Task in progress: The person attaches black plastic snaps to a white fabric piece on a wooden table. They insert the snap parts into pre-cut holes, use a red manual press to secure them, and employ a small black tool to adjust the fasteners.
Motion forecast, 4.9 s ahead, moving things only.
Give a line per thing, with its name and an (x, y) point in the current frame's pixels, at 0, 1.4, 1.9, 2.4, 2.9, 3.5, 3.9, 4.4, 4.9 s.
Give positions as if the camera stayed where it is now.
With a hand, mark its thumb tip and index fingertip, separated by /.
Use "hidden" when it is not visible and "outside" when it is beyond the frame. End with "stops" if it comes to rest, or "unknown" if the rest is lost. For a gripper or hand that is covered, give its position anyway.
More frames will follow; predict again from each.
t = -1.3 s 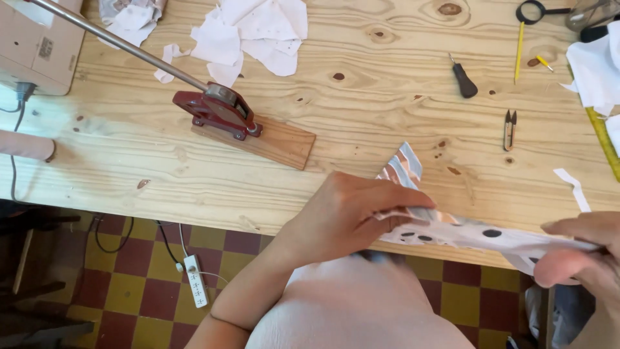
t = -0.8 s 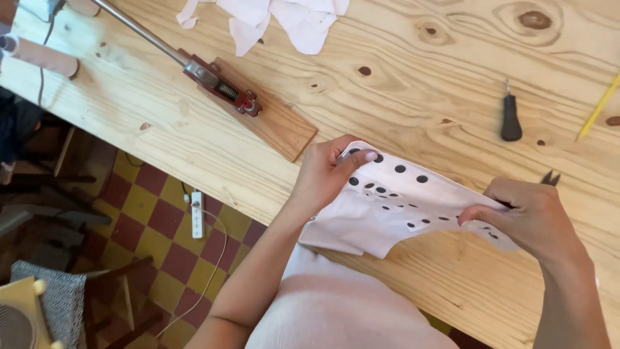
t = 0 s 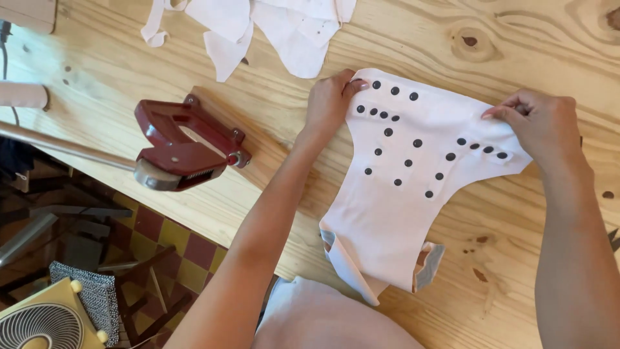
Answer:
white fabric piece with black snaps: (407, 179) (404, 152) (405, 154) (398, 156) (399, 152) (399, 153) (399, 146) (404, 149) (404, 153)
black-handled awl: hidden hidden hidden hidden (486, 143) (463, 155) (450, 162) (432, 145) (432, 138)
left hand: (362, 81)/(352, 88) (410, 97)/(423, 93) (415, 93)/(424, 93) (410, 100)/(419, 92) (412, 102)/(421, 91) (415, 104)/(423, 94) (438, 86)/(416, 93) (410, 91)/(428, 98) (420, 92)/(428, 105)
right hand: (489, 113)/(496, 116) (461, 134)/(466, 134) unknown

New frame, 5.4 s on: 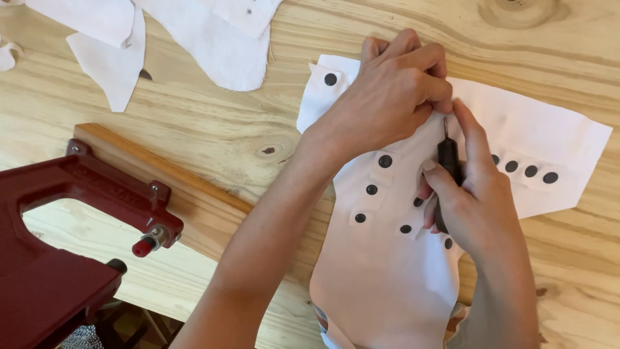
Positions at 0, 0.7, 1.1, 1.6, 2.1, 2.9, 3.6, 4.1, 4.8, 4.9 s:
white fabric piece with black snaps: (409, 199) (403, 198) (404, 197) (403, 198) (401, 191) (399, 192) (398, 190) stops
black-handled awl: (449, 170) (441, 167) (441, 167) (436, 161) (430, 145) (432, 148) (429, 139) (422, 133) stops
left hand: (428, 95)/(433, 121) (421, 100)/(437, 110) (427, 101)/(439, 111) (429, 90)/(442, 95) (419, 77)/(426, 96) (428, 75)/(430, 94) (415, 77)/(431, 89) (410, 83)/(421, 96) (419, 82)/(422, 95) (416, 84)/(422, 96)
right hand: (434, 169)/(455, 100) (429, 167)/(445, 106) (428, 169)/(445, 109) (424, 162)/(445, 106) (419, 146)/(470, 76) (424, 158)/(457, 73) (420, 142)/(443, 78) (413, 139)/(440, 76) (411, 137)/(437, 67) (410, 136)/(437, 67)

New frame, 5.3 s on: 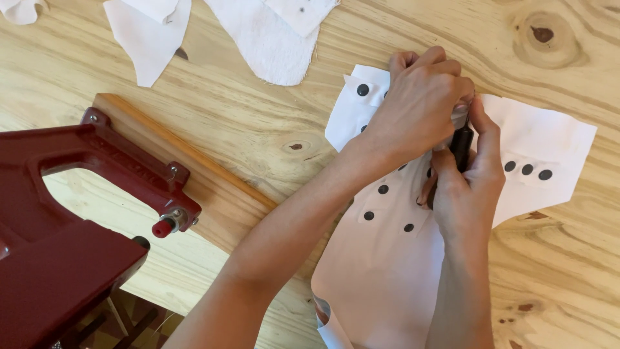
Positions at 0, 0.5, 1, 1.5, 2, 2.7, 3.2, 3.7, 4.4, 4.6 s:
white fabric piece with black snaps: (411, 198) (414, 198) (421, 186) (419, 186) (421, 185) (421, 186) (421, 185) (417, 179) stops
black-handled awl: (461, 148) (475, 191) (525, 199) (583, 207) outside outside outside hidden hidden hidden
black plastic snap cap: hidden hidden hidden hidden hidden outside hidden hidden (450, 103) (442, 98)
left hand: (444, 109)/(450, 118) (432, 82)/(447, 74) (459, 91)/(437, 63) (427, 103)/(444, 75) (435, 68)/(431, 61) (427, 87)/(441, 91) (394, 98)/(445, 91) (417, 93)/(432, 82) (421, 86)/(438, 95) (412, 92)/(441, 96)
right hand: (441, 149)/(473, 98) (458, 191)/(509, 144) outside outside (575, 121)/(605, 113) outside outside unknown

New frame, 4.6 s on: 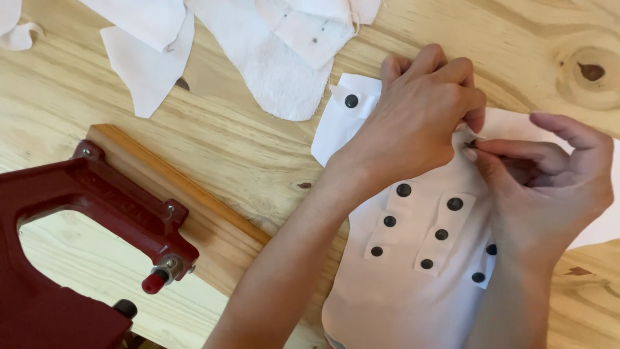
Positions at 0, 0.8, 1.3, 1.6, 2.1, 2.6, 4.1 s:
left hand: (433, 128)/(466, 135) (451, 122)/(466, 133) (446, 119)/(464, 135) (447, 122)/(470, 144) (447, 138)/(466, 140) (462, 132)/(466, 141) (464, 121)/(455, 111)
right hand: (469, 145)/(541, 123) (466, 139)/(554, 106) (462, 135)/(542, 106) (485, 150)/(490, 137) (482, 150)/(490, 145) (485, 148)/(490, 135) (471, 149)/(469, 154)

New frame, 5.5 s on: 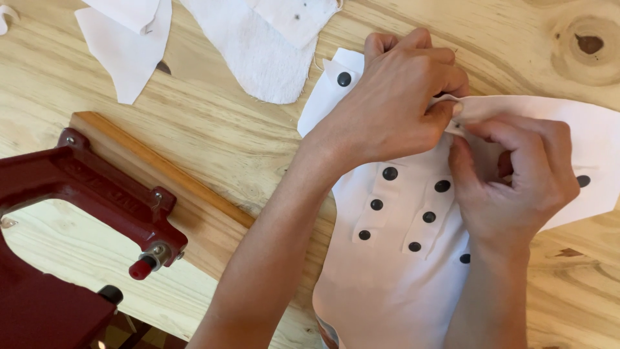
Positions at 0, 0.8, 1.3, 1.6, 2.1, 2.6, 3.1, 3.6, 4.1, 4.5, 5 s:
white fabric piece with black snaps: (424, 214) (425, 215) (424, 215) (424, 215) (434, 217) (434, 216) (443, 227) (439, 223) stops
left hand: (437, 105)/(442, 118) (417, 117)/(447, 120) (432, 126)/(453, 123) (442, 125)/(459, 125) (487, 127)/(482, 148) (457, 129)/(474, 153) (485, 155)/(458, 167) (462, 151)/(420, 176) (461, 167)/(474, 158) (458, 164)/(471, 166) (452, 173)/(455, 182)
right hand: (468, 133)/(475, 129) (461, 131)/(472, 129) (465, 122)/(482, 126) (468, 120)/(501, 104) (489, 125)/(491, 168) (497, 133)/(491, 174) (497, 130)/(492, 166) (495, 155)/(490, 154) (474, 159)/(490, 150) stops

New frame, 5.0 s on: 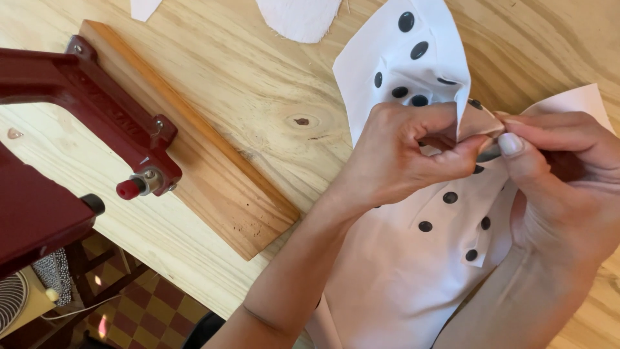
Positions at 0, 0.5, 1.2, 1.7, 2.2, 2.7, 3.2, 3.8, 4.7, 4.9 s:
white fabric piece with black snaps: (446, 199) (444, 198) (452, 194) (448, 186) (447, 185) (449, 189) (450, 193) (446, 204) (439, 198) (438, 200)
black plastic snap socket: hidden hidden hidden hidden hidden hidden hidden (533, 143) (515, 132) (509, 131)
left hand: (479, 143)/(481, 153) (473, 140)/(491, 145) (480, 131)/(498, 122) (467, 137)/(480, 129) (465, 135)/(467, 131) (461, 139)/(484, 125) (462, 140)/(470, 138) (473, 148)/(496, 144) (488, 139)/(448, 151) (478, 137)/(442, 148)
right hand: (504, 136)/(520, 131) (502, 135)/(517, 130) outside outside outside outside outside (539, 143)/(563, 118) (528, 139)/(538, 110) (518, 139)/(531, 113)

